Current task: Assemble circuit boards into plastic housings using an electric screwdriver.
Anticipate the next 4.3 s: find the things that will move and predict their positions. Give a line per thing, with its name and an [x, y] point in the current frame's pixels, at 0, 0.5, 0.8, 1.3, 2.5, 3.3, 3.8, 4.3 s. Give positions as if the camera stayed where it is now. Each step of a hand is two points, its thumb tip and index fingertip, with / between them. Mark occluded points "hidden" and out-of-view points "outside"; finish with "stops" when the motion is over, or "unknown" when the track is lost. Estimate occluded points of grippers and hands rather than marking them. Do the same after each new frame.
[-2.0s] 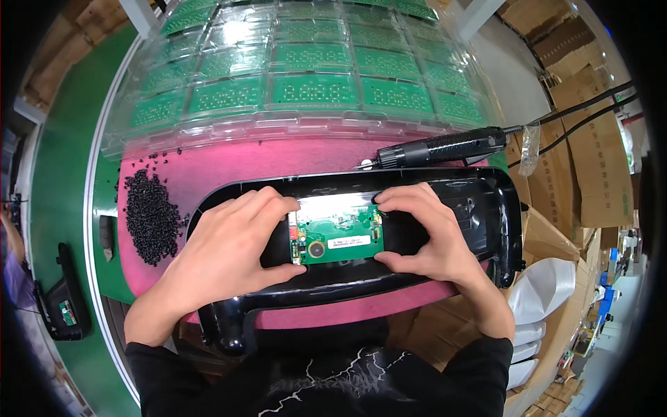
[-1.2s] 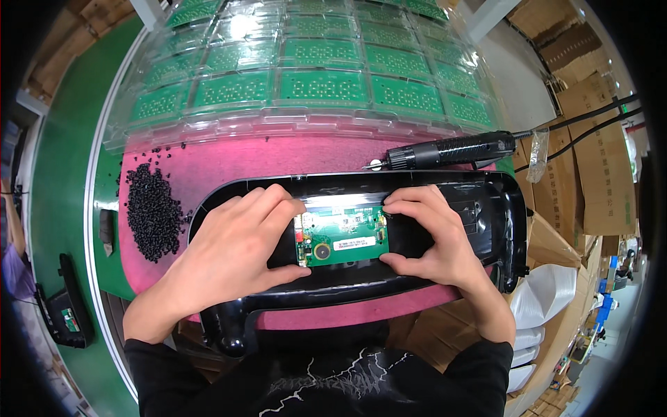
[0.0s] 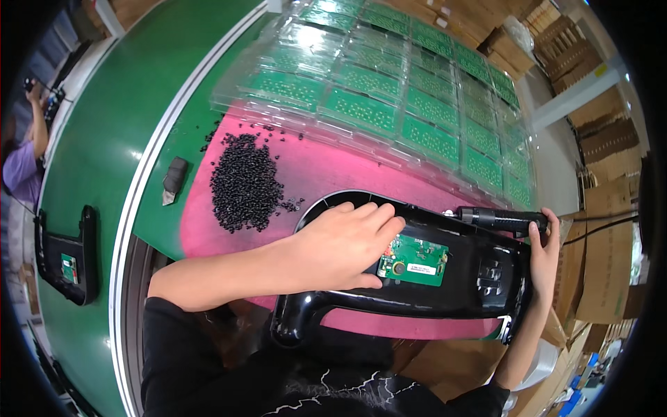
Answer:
green circuit board: [414, 260] [406, 256] [403, 249] stops
black electric screwdriver: [502, 220] [527, 197] [505, 236] [502, 258] [508, 266] [497, 272] [497, 276] [525, 244]
left hand: [373, 277]/[395, 224] [380, 274]/[394, 217] [393, 280]/[405, 246] [383, 242]/[385, 236] [380, 264]/[382, 249] [377, 273]/[377, 249] [375, 276]/[376, 253] [372, 262]/[375, 241]
right hand: [536, 224]/[545, 207] [573, 190]/[548, 157] [573, 222]/[542, 198] [570, 271]/[531, 226] [579, 301]/[557, 252] [566, 310]/[545, 259] [561, 323]/[547, 267] [562, 262]/[530, 216]

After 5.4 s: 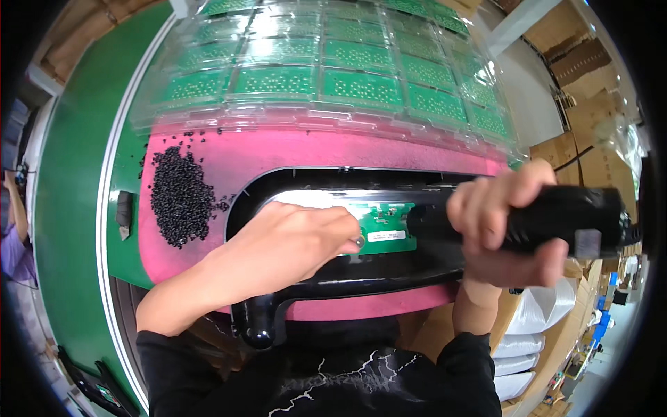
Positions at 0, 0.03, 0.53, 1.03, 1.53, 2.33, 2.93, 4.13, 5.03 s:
black electric screwdriver: [516, 221] [520, 225] [502, 258] [495, 260] [479, 270] [468, 245] [495, 251] [465, 202] [527, 259]
left hand: [345, 251]/[337, 238] [348, 252]/[341, 238] [359, 263]/[360, 239] [335, 210]/[334, 203] [343, 214]/[344, 207] [339, 230]/[332, 217] [346, 240]/[347, 222] [335, 225]/[325, 213] [337, 257]/[361, 219]
right hand: [563, 244]/[513, 179] [579, 258]/[533, 191] [591, 304]/[566, 237] [553, 321]/[516, 235] [493, 364]/[463, 257] [413, 355]/[393, 242] [572, 362]/[545, 238] [449, 275]/[408, 171] [564, 330]/[540, 237]

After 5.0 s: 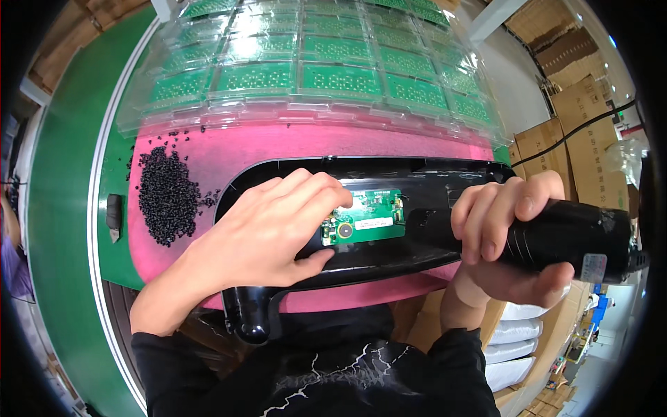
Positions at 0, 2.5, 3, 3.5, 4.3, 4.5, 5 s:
black electric screwdriver: [521, 235] [450, 143] stops
black plastic housing: hidden [501, 262] [508, 272] [504, 266] [518, 268] [523, 265] [535, 243]
white foam wrapping sheet: hidden [515, 282] [523, 315] [522, 296] [524, 302] [525, 303] [526, 307]
right hand: [572, 300]/[530, 201] [551, 309]/[554, 305] [502, 281]/[501, 280] [477, 245]/[472, 253] [520, 214]/[520, 221] [504, 211]/[508, 213] [543, 270]/[547, 264]

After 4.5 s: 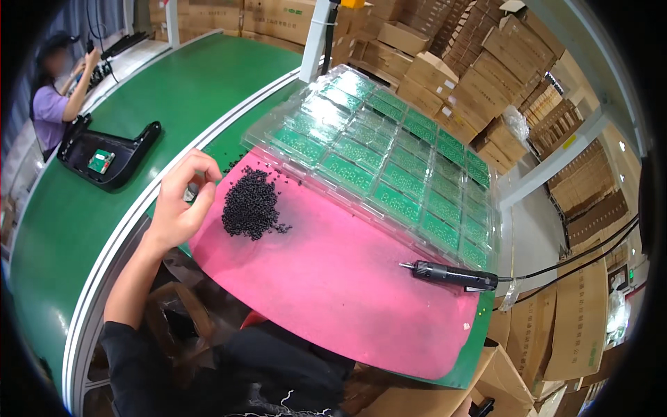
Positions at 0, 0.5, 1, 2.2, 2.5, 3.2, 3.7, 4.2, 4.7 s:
black plastic housing: [483, 407] [502, 387] [560, 373] [369, 300] [353, 321] stops
green circuit board: hidden hidden hidden [420, 130] [424, 115] [353, 325] [365, 314] [362, 287] [357, 287]
white foam wrapping sheet: outside outside [486, 406] [370, 386] stops
left hand: [209, 186]/[214, 176] [252, 191]/[264, 189] [363, 259]/[384, 251] [354, 247]/[345, 229] [363, 238]/[360, 219] [317, 317]/[357, 315] [324, 310]/[367, 279] [320, 289]/[351, 259] [315, 288]/[345, 257]
right hand: [483, 357]/[486, 360] [501, 411]/[507, 406] unknown

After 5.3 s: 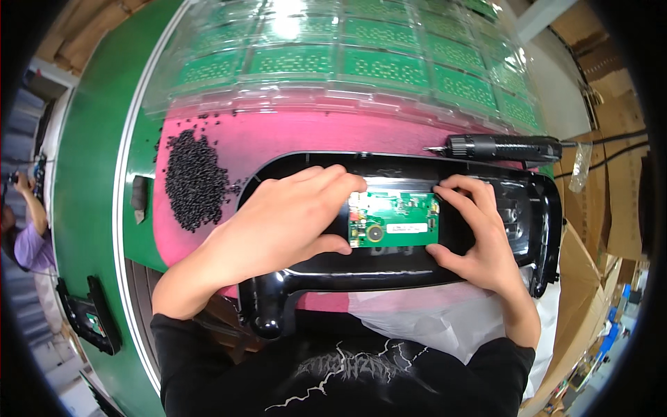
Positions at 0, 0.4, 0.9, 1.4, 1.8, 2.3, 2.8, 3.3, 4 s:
black electric screwdriver: [503, 148] [503, 148] [520, 144] [525, 113] [523, 200] [539, 248] [516, 272] [555, 244] [556, 204]
left hand: [341, 244]/[363, 187] [343, 239]/[357, 185] [244, 182]/[243, 173] [233, 160]/[238, 149] [348, 218]/[357, 202] [369, 233]/[371, 223] [354, 227]/[354, 219] [364, 246]/[362, 229] [359, 245]/[364, 228]
right hand: [439, 248]/[442, 193] [447, 253]/[449, 184] [550, 147]/[552, 126] [567, 95]/[533, 50] [622, 198]/[593, 119] [620, 301]/[624, 209] [563, 352]/[577, 245] [597, 266]/[572, 188] [548, 201]/[528, 157]

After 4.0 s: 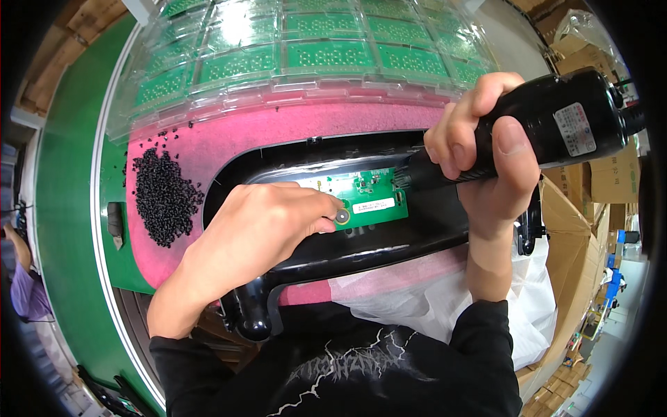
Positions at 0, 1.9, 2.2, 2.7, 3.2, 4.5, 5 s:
black electric screwdriver: [516, 133] [451, 239] [443, 185] [429, 136] [476, 208] [426, 243] [446, 271]
left hand: [332, 230]/[334, 212] [322, 190]/[313, 182] [316, 179]/[296, 184] [314, 189]/[295, 188] [342, 222]/[330, 203] [324, 184]/[308, 183] [328, 211]/[324, 198]
right hand: [503, 124]/[474, 95] [565, 336]/[550, 182] [496, 206]/[446, 114] [367, 178]/[357, 102] [617, 215]/[576, 148] [433, 302]/[410, 182] [535, 319]/[486, 191]

